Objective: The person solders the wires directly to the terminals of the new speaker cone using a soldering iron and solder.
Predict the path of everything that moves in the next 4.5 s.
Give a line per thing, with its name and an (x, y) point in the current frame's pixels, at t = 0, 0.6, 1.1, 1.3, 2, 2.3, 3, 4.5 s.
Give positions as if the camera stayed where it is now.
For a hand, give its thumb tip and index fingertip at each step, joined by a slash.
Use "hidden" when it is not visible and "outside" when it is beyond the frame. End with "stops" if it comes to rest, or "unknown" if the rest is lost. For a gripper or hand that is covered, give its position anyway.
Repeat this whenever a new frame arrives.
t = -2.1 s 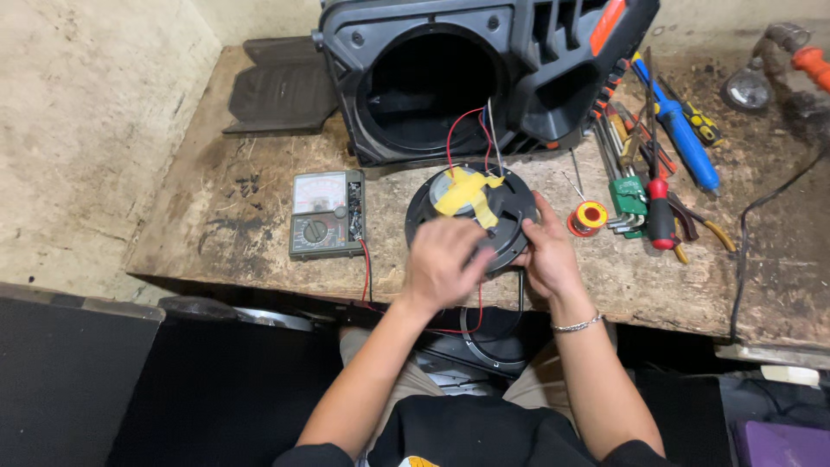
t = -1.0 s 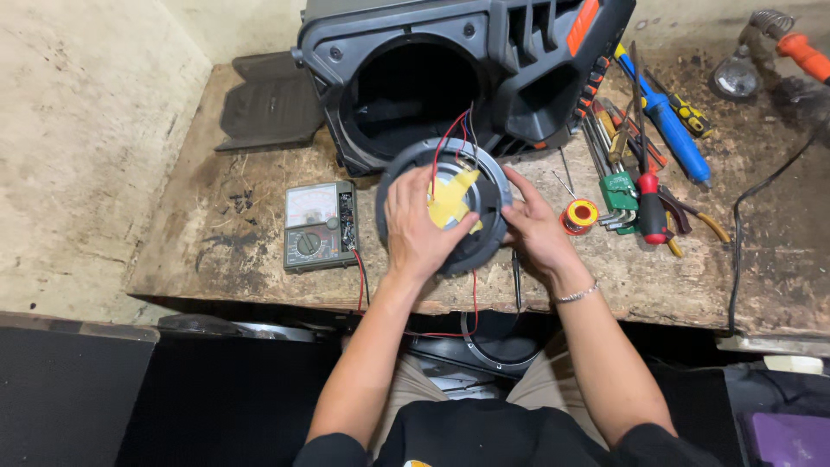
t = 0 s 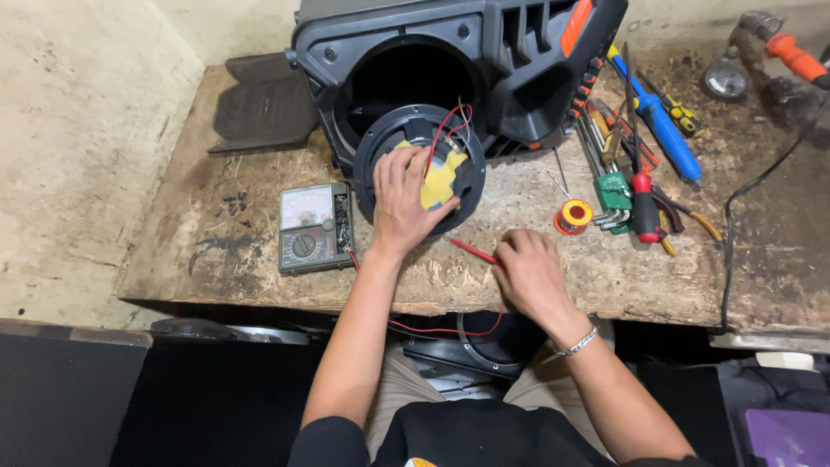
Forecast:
black speaker driver with yellow tape: (420, 171) (424, 172) (424, 172) (424, 172) (424, 172) (424, 172) (443, 219) (435, 142)
orange soldering iron: (787, 51) (787, 51) (787, 51) (787, 51) (735, 117) (708, 151) (551, 218) (586, 237)
thin red and black speaker wires: (450, 117) (450, 117) (450, 117) (464, 112) (461, 115) (459, 111) (444, 139) (458, 98)
left hand: (458, 198)/(428, 148) (457, 242)/(460, 229) (461, 184)/(462, 173) (463, 133)/(457, 135) (448, 130)/(449, 132) (449, 124)/(445, 124) (438, 164)/(432, 163) (462, 177)/(412, 131)
right hand: (493, 269)/(501, 258) (507, 268)/(508, 257) (693, 145)/(682, 137) (781, 81)/(747, 104) (800, 101)/(800, 85) (709, 171)/(722, 160) (553, 233)/(555, 218) (597, 261)/(596, 239)

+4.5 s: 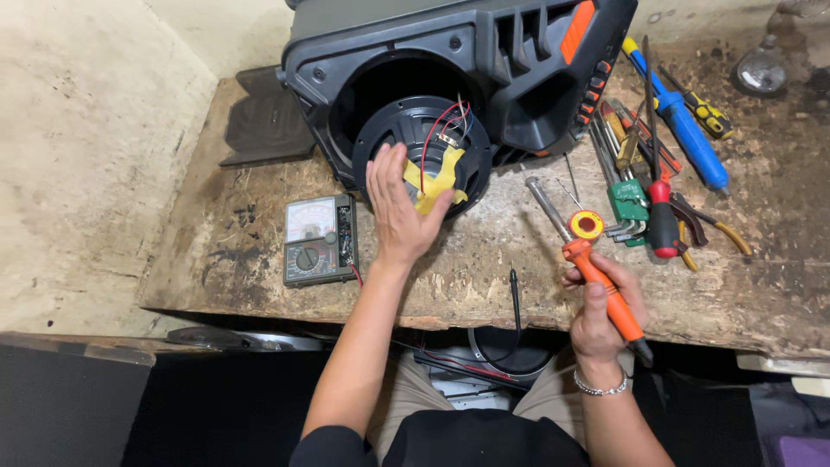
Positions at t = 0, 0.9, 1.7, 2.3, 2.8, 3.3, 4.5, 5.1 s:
orange soldering iron: (584, 259) (573, 258) (516, 203) (513, 194) (513, 195) (511, 194) (559, 210) (554, 213)
left hand: (454, 194)/(401, 148) (449, 132)/(441, 132) (433, 125)/(429, 126) (432, 123)/(428, 124) (431, 121)/(429, 123) (428, 122)/(427, 123) (438, 116)/(432, 100) (461, 118)/(434, 109)
right hand: (598, 283)/(599, 257) (587, 284)/(588, 257) (523, 212)/(524, 194) (522, 200)/(521, 185) (525, 202)/(521, 184) (525, 201)/(522, 184) (576, 220)/(570, 202) (571, 221)/(565, 203)

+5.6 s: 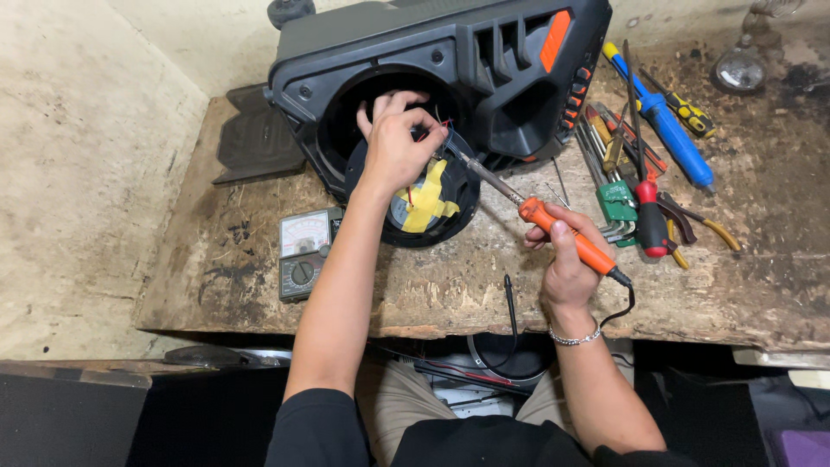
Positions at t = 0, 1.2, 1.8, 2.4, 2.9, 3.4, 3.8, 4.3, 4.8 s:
orange soldering iron: (538, 214) (521, 211) (533, 216) (534, 219) (517, 209) (508, 208) (520, 220) (730, 239) (683, 267)
thin red and black speaker wires: (442, 125) (443, 127) (447, 128) (449, 129) (446, 128) (446, 127) (448, 123) (429, 136) (429, 136)
left hand: (443, 134)/(435, 137) (443, 130)/(438, 132) (435, 122)/(442, 132) (446, 145)/(449, 142) (444, 140)/(446, 139) (443, 137)/(445, 137) (438, 130)/(441, 129) (384, 129)/(382, 123) (407, 206)/(392, 187)
right hand: (558, 222)/(552, 204) (537, 221)/(532, 203) (553, 221)/(542, 209) (553, 230)/(546, 211) (529, 216)/(525, 201) (521, 211)/(516, 199) (530, 224)/(528, 208) (754, 260)/(751, 239) (714, 285)/(708, 264)

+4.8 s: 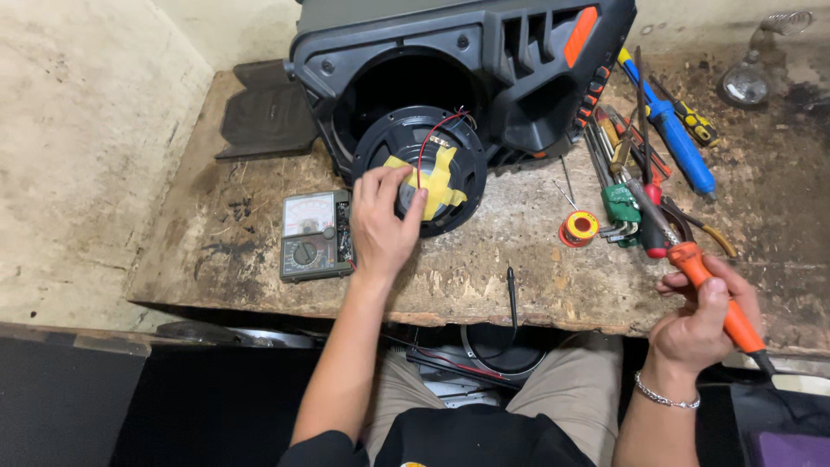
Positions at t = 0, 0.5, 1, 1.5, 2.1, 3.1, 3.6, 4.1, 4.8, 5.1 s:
black speaker driver with yellow tape: (420, 171) (417, 173) (421, 172) (430, 164) (411, 165) (412, 175) (414, 180) (439, 205) (437, 188) (434, 204)
orange soldering iron: (691, 263) (684, 274) (687, 276) outside (779, 64) stops
left hand: (423, 188)/(409, 169) (421, 201)/(418, 196) (423, 178)/(418, 179) (423, 182)/(416, 180) (422, 198)/(411, 192) (425, 231)/(373, 186) (442, 234)/(388, 199) (430, 209)/(383, 196) (400, 198)/(391, 182) (403, 229)/(393, 205)
right hand: (717, 283)/(710, 265) (710, 294)/(707, 274) (714, 294)/(707, 274) outside (738, 74)/(728, 69) (427, 219)/(451, 185) (449, 225)/(472, 173) (499, 258)/(495, 191) (505, 224)/(486, 177) (495, 201)/(477, 177)

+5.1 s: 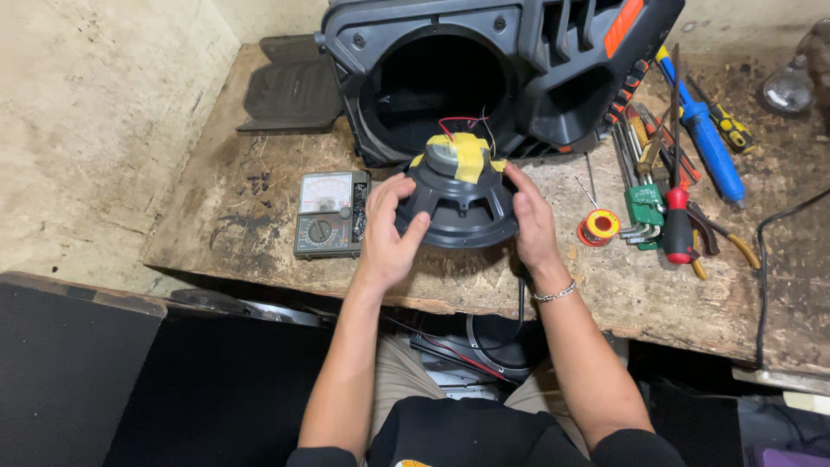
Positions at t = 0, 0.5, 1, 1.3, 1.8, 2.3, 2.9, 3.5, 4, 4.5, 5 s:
black speaker driver with yellow tape: (456, 192) (451, 189) (451, 187) (452, 209) (437, 234) (438, 234) (443, 234) (443, 234) (445, 234) (449, 215) (464, 202)
left hand: (423, 214)/(415, 189) (433, 237)/(418, 217) (437, 233)/(401, 202) (432, 198)/(435, 175) (415, 207)/(422, 192) (413, 208)/(416, 200) (410, 208)/(415, 201) (414, 209)/(421, 200) (415, 209)/(410, 197) (472, 271)/(432, 195) (428, 229)/(460, 181)
right hand: (519, 193)/(502, 167) (494, 197)/(493, 163) (483, 195)/(495, 176) (459, 209)/(467, 196) (433, 231)/(433, 213) (433, 233)/(434, 208) (444, 214)/(432, 207) (454, 208)/(450, 196) (439, 259)/(472, 214) (452, 261)/(482, 227) (435, 288)/(466, 243)

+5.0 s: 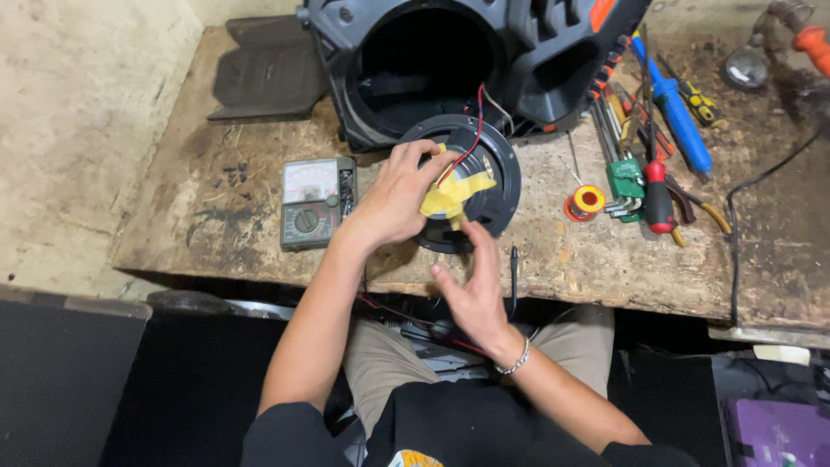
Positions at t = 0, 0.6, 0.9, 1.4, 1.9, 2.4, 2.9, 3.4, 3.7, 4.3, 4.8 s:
black speaker driver with yellow tape: (456, 182) (455, 184) (453, 188) (439, 201) (436, 199) (436, 199) (436, 199) (436, 199) (436, 202) (447, 139) (453, 154)
orange and black utility knife: (643, 125) (643, 125) (643, 125) (643, 125) (643, 125) (643, 125) (658, 139) (678, 160) (587, 273) (589, 270) (597, 194)
left hand: (423, 211)/(454, 159) (462, 172)/(460, 111) (469, 219)/(437, 147) (452, 211)/(448, 161) (438, 226)/(402, 189) (434, 222)/(404, 188) (424, 221)/(395, 188) (394, 228)/(397, 220) (407, 218)/(399, 214) (407, 115)/(412, 139) (392, 148)/(411, 169)
right hand: (434, 269)/(464, 222) (381, 252)/(406, 205) (394, 269)/(400, 231) (545, 274)/(539, 257) (642, 202)/(640, 182) (651, 145)/(655, 138) (648, 121)/(663, 122) (655, 187)/(679, 158) (579, 289)/(598, 265) (582, 287)/(603, 263) (578, 206)/(609, 187)

